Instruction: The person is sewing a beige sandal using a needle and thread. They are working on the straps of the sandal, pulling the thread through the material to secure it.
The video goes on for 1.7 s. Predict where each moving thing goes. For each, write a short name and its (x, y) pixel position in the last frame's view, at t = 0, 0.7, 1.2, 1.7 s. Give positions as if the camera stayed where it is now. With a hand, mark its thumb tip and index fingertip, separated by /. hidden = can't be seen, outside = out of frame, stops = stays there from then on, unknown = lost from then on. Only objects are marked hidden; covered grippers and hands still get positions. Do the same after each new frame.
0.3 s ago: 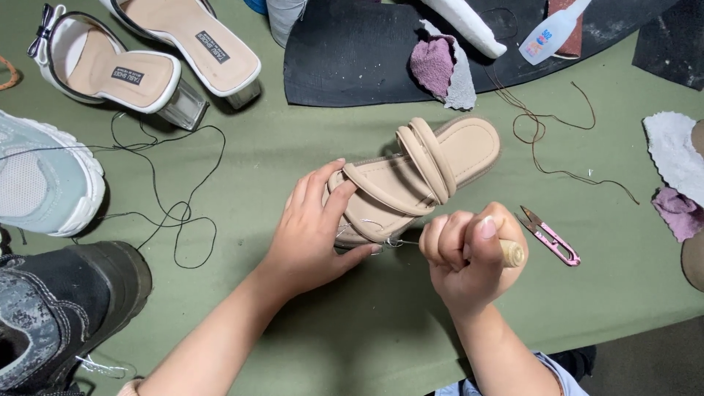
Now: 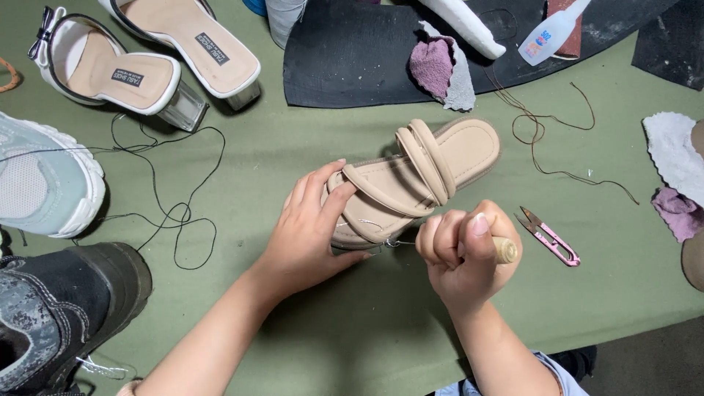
wooden-handled stitching awl: (480, 247) (458, 221) (465, 220) (495, 223)
white sewing thread: (392, 242) (392, 245) (398, 258) (402, 256)
left hand: (365, 257)/(357, 188) (366, 257)/(356, 190) (365, 255)/(355, 186) (385, 253)/(383, 247)
right hand: (473, 219)/(476, 247) (444, 181)/(458, 221) (449, 182)/(463, 222) (499, 180)/(503, 221)

